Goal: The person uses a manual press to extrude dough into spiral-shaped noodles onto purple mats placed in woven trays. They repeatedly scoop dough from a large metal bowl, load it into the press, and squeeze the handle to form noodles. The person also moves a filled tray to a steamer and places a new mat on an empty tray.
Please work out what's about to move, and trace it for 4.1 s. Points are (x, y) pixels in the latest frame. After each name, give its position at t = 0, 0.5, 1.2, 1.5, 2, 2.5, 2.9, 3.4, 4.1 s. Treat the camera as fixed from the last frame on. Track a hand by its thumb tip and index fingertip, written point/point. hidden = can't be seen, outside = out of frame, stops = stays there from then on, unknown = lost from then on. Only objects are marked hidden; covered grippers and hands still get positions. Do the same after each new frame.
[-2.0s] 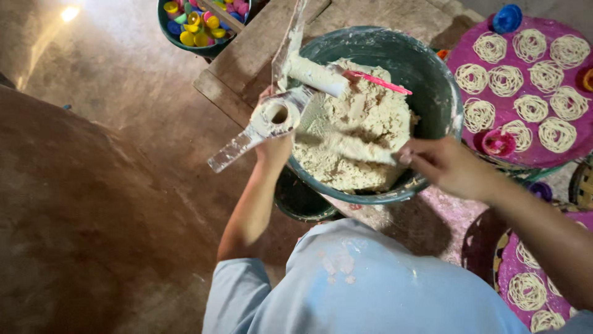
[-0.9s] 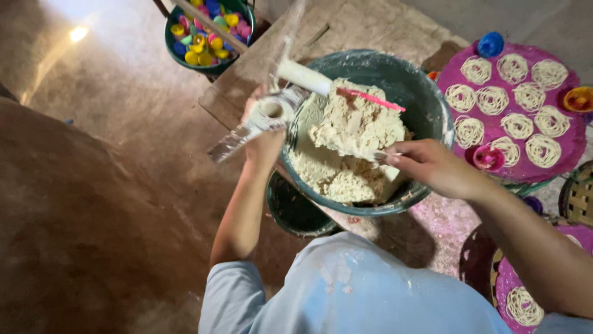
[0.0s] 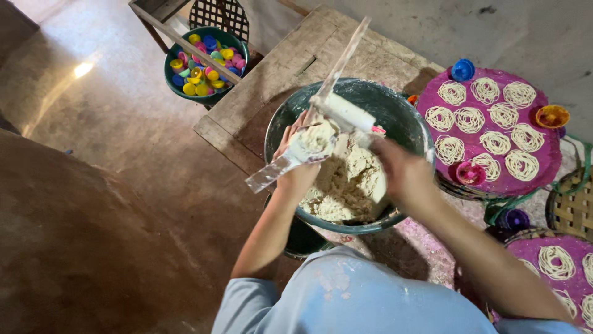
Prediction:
wooden noodle press barrel with handles: (310, 144) (329, 142) (326, 153) (334, 169) (321, 171) (331, 173) (311, 162) (320, 162) outside
wooden noodle press plunger with handles: (332, 102) (329, 79) (333, 95) (366, 120) (359, 133) (372, 133) (335, 114) (335, 109) outside
dough-covered flat spatula stick: (357, 139) (373, 145) (366, 145) (370, 162) (360, 172) (356, 174) (336, 146) (344, 169) (370, 234)
left hand: (320, 141)/(311, 112) (333, 141)/(322, 115) (323, 138)/(305, 108) (343, 177)/(333, 136) (337, 175)/(340, 159) (335, 175)/(335, 155) (327, 156)/(320, 138) (329, 162)/(317, 136) outside
right hand: (382, 160)/(373, 140) (391, 167)/(386, 151) (391, 165)/(379, 154) (394, 175)/(389, 169) (424, 179)/(409, 171) (402, 193)/(386, 177) (381, 183)/(374, 163) (383, 200)/(375, 183) outside

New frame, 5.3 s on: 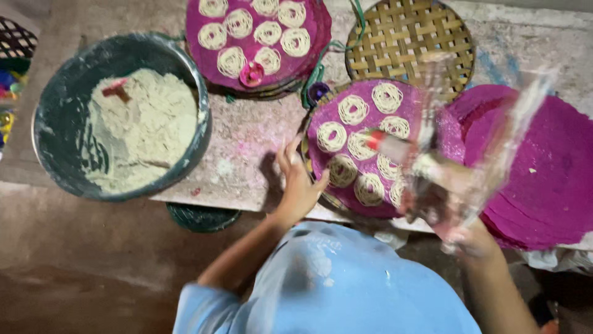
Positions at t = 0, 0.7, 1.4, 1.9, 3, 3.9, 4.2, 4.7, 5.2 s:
wooden noodle press barrel with handles: (417, 158) (409, 154) (345, 171) (345, 170) (378, 172) (396, 175) (401, 181) (407, 174) (414, 185)
wooden noodle press plunger with handles: (473, 190) (460, 168) (369, 162) (369, 157) (412, 167) (417, 164) (424, 171) (428, 166) (442, 173)
woven tray lined with purple mat of noodles: (371, 147) (359, 143) stops
left hand: (331, 174)/(303, 138) (325, 78)/(329, 65) (301, 110)/(315, 110) (307, 102)/(318, 104) (338, 153)/(344, 126) (361, 103)/(371, 117) (363, 109)/(372, 119) (377, 142)/(390, 158) (380, 103)/(410, 109)
right hand: (455, 232)/(419, 179) (457, 202)/(419, 180) (394, 184)/(391, 211) (397, 183)/(390, 212) (440, 193)/(411, 210) (440, 185)/(433, 209) (446, 191)/(448, 219) (452, 188)/(441, 200) (472, 197)/(449, 224)

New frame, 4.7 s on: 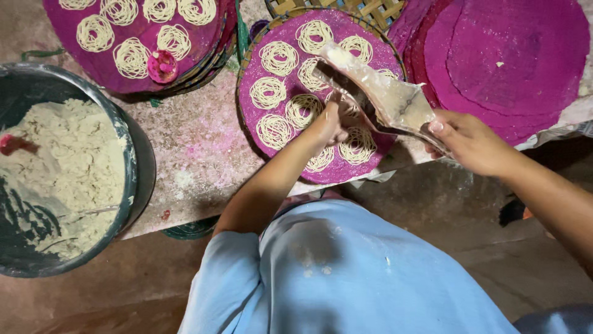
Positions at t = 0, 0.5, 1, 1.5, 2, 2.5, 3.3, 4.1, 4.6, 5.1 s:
wooden noodle press barrel with handles: (380, 121) (390, 134) (405, 116) (412, 105) (416, 89) (499, 49) (204, 189) (181, 203) (115, 216) outside
wooden noodle press plunger with handles: (400, 104) (418, 110) (425, 94) (434, 83) (442, 74) (520, 45) (210, 170) (175, 187) (91, 173) outside
round purple mesh mat: (511, 54) (511, 54) (511, 54) (511, 54) (511, 54) (511, 54) (508, 45) (334, 88) (306, 79) (306, 79)
left hand: (335, 93)/(356, 105) (320, 47)/(358, 43) (333, 31)/(350, 54) (343, 26)/(359, 46) (370, 75)/(377, 79) (227, 140)/(220, 124) (243, 170)/(227, 156) (204, 168)/(194, 155) (111, 184)/(108, 154) outside
right hand: (434, 123)/(425, 137) (458, 125)/(440, 161) (450, 107)/(455, 121) (467, 98)/(472, 98) (475, 95)/(466, 101) (524, 78)/(517, 87) (486, 75)/(483, 74) (260, 112)/(259, 101) (122, 189)/(122, 148) outside/(8, 214)

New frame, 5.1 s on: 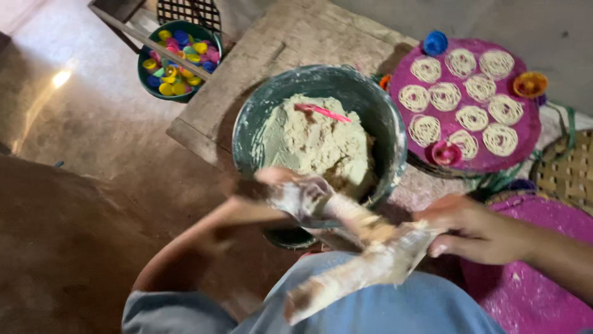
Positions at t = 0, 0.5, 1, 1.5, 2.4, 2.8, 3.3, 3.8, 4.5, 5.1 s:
wooden noodle press barrel with handles: (301, 198) (271, 162) (240, 159) (243, 159) (298, 160) (295, 152) (296, 154) (275, 143) (289, 144) (296, 161)
wooden noodle press plunger with handles: (385, 252) (300, 114) (257, 116) (262, 116) (332, 129) (330, 114) (335, 113) (300, 85) (306, 92) (328, 122)
dough-covered flat spatula stick: (328, 211) (328, 211) (328, 183) (316, 206) (315, 156) (318, 151) (312, 156) (303, 143) (331, 151) (329, 173)
left hand: (306, 199)/(314, 187) (284, 171)/(285, 161) (263, 154)/(251, 143) (267, 155)/(250, 140) (309, 170)/(312, 149) (306, 157)/(304, 134) (297, 154)/(298, 122) (295, 129)/(274, 103) (304, 136)/(284, 104) (309, 168)/(301, 135)
right hand: (430, 252)/(411, 240) (351, 123)/(354, 91) (344, 180)/(335, 175) (331, 212)/(322, 209) (336, 170)/(343, 159) (367, 157)/(354, 149) (348, 173)/(341, 158) (333, 168)/(326, 146) (370, 162)/(360, 156) (392, 170)/(373, 163)

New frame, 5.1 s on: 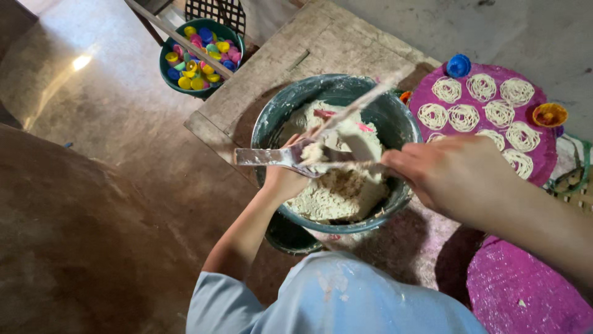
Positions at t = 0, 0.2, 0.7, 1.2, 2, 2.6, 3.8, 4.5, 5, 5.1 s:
wooden noodle press barrel with handles: (308, 156) (323, 166) (308, 158) (320, 143) outside (543, 298) (393, 220) outside outside outside
wooden noodle press plunger with handles: (345, 119) (363, 131) (316, 104) (337, 88) outside (567, 317) (422, 221) outside outside outside
dough-covered flat spatula stick: (347, 165) (351, 166) (344, 153) (385, 168) (326, 191) stops
left hand: (320, 165)/(316, 129) (341, 175)/(342, 147) (319, 159)/(315, 137) (328, 158)/(327, 144) outside (547, 330)/(586, 275) (385, 143)/(393, 130) (571, 284)/outside (516, 235)/(543, 243) (519, 229)/(547, 240)
right hand: (412, 171)/(392, 163) (388, 173)/(376, 164) (371, 179)/(365, 162) (394, 179)/(393, 148) outside outside (442, 297)/(418, 237) outside outside outside

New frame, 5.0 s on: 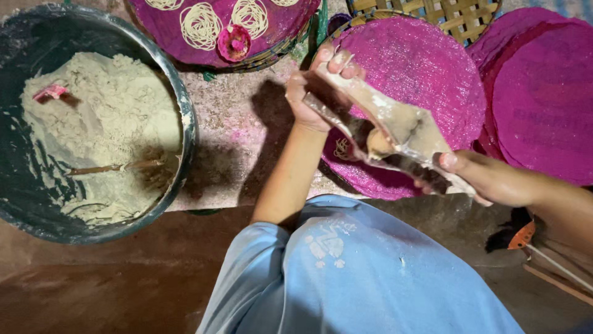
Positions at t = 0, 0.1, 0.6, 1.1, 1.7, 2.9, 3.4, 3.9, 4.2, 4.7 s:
wooden noodle press barrel with handles: (371, 148) (378, 143) (375, 133) (368, 126) (371, 132) (364, 73) (379, 69) (386, 46) (395, 43) (396, 32)
wooden noodle press plunger with handles: (408, 128) (415, 122) (412, 114) (407, 114) (411, 100) (394, 53) (416, 50) (415, 23) (420, 22) (423, 12)
left hand: (291, 70)/(321, 56) (288, 62)/(320, 50) (287, 57)/(322, 45) (327, 108)/(339, 106) (287, 35)/outside outside (322, 79)/(323, 39) outside outside outside
right hand: (448, 162)/(431, 183) (447, 150)/(440, 177) (445, 150)/(436, 149) (444, 140)/(416, 142) (448, 121)/(428, 150) (432, 76)/(418, 91) (456, 73)/(427, 95) (445, 49)/(442, 81) (451, 43)/(450, 76) (457, 32)/(454, 44)

